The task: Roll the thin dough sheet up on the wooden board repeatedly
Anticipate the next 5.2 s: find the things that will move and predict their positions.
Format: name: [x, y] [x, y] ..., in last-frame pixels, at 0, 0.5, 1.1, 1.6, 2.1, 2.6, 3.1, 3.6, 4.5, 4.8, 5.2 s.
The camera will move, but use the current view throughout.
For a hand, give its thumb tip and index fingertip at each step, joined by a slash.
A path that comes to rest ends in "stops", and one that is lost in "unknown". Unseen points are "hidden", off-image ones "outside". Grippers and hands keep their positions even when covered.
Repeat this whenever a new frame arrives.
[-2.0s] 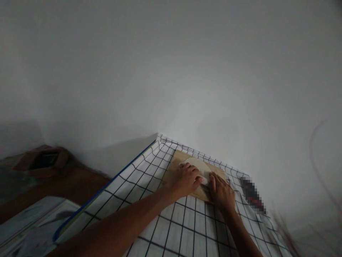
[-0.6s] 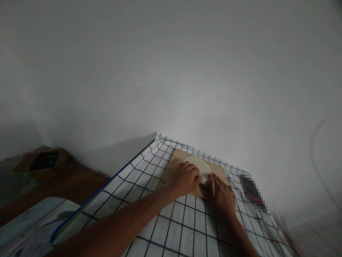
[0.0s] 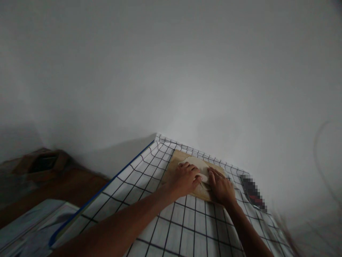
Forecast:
right hand: [212, 174]/[208, 170] [211, 185]/[208, 179] [212, 177]/[207, 172] [209, 187]/[207, 180] [212, 174]/[208, 170] [209, 188]/[209, 179] [211, 179]/[207, 174] unknown

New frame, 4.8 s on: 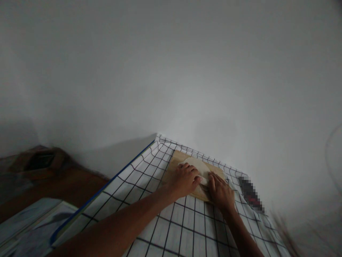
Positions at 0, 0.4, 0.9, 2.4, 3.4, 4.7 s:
wooden rolling pin: [202, 180] [201, 184] [202, 178] [237, 172] [219, 160] [200, 179]
thin round dough sheet: [195, 166] [195, 166] [195, 166] [209, 175] [199, 167] [200, 167]
left hand: [201, 178]/[199, 177] [202, 178]/[199, 177] [201, 178]/[199, 176] [195, 175]/[198, 163] [196, 182]/[201, 179] [186, 170]/[196, 168]
right hand: [211, 178]/[208, 174] [208, 191]/[206, 184] [212, 173]/[209, 171] [236, 173]/[230, 176] [224, 178]/[220, 176] [217, 185]/[211, 181]

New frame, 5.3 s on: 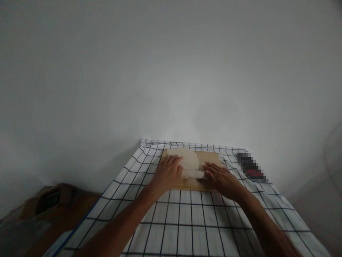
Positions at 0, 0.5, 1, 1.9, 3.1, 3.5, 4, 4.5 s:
wooden rolling pin: [191, 174] [191, 169] [192, 171] [191, 168] [190, 164] [189, 171] [190, 165] [191, 169]
left hand: [178, 165]/[184, 159] [179, 162]/[183, 156] [186, 167]/[188, 161] [186, 163]/[187, 164] [175, 159]/[180, 154] [181, 163]/[182, 166] [181, 163]/[183, 163] [189, 172]/[188, 168]
right hand: [207, 172]/[202, 167] [206, 161]/[205, 157] unknown

